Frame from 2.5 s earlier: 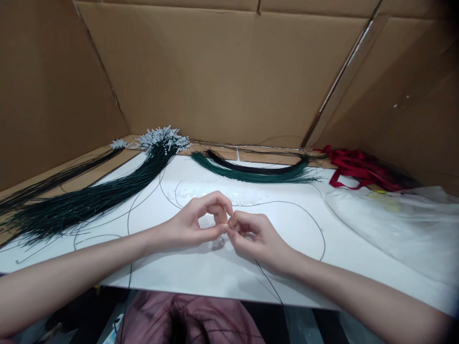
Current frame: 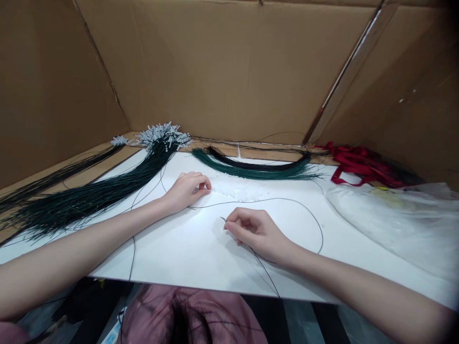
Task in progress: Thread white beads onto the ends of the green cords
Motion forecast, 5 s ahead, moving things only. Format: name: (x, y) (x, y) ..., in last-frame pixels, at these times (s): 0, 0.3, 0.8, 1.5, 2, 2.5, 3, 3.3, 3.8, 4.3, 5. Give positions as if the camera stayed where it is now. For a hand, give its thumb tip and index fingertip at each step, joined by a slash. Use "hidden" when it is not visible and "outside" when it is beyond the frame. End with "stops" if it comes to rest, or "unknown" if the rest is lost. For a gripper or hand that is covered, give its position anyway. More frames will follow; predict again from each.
small white bead: hidden hidden hidden (217, 202) (221, 211) (221, 221) stops
left hand: (210, 191)/(209, 192) (211, 191)/(209, 193) (212, 193)/(210, 194) (216, 200)/(215, 202) (221, 212)/(221, 209) (223, 225)/(226, 217) stops
right hand: (227, 225)/(229, 232) (227, 226)/(230, 233) (226, 226)/(229, 234) (227, 227)/(230, 235) (227, 226)/(231, 234) (231, 230)/(234, 237) (231, 231)/(234, 237) (231, 230)/(234, 237) (232, 232)/(233, 238) stops

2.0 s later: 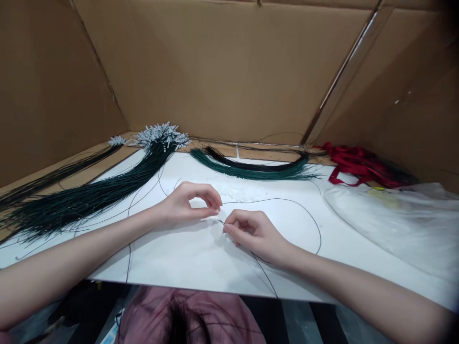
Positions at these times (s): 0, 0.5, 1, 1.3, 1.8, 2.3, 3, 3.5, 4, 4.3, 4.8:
small white bead: (219, 211) (219, 221) stops
left hand: (219, 212)/(219, 209) (221, 225)/(224, 217) (222, 226)/(223, 216) stops
right hand: (225, 227)/(229, 234) (229, 230)/(232, 237) (229, 231)/(232, 237) (229, 230)/(231, 237) (229, 232)/(231, 238) stops

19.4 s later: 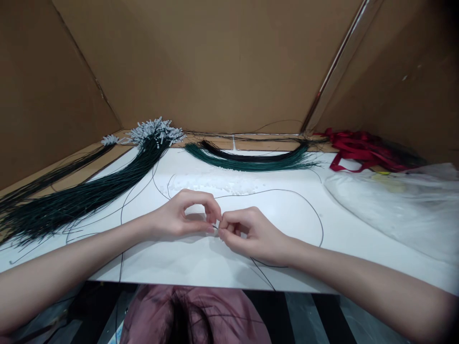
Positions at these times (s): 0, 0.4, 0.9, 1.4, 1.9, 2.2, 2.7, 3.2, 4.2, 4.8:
small white bead: (214, 226) (214, 226) (213, 226) (215, 230) hidden hidden hidden hidden (216, 215) (216, 218)
left hand: (216, 231)/(216, 224) (215, 231)/(216, 223) (215, 231)/(217, 223) (216, 236)/(215, 230) (218, 233)/(215, 232) (217, 226)/(217, 226) (232, 246)/(230, 239) (222, 228)/(221, 228) (217, 215)/(214, 202) (217, 221)/(216, 203)
right hand: (225, 236)/(227, 244) (226, 237)/(226, 243) (226, 237)/(227, 244) (224, 236)/(228, 243) (225, 236)/(229, 243) (224, 233)/(228, 240) (228, 216)/(233, 226) (228, 214)/(229, 221) (226, 227)/(228, 233) (224, 228)/(227, 236)

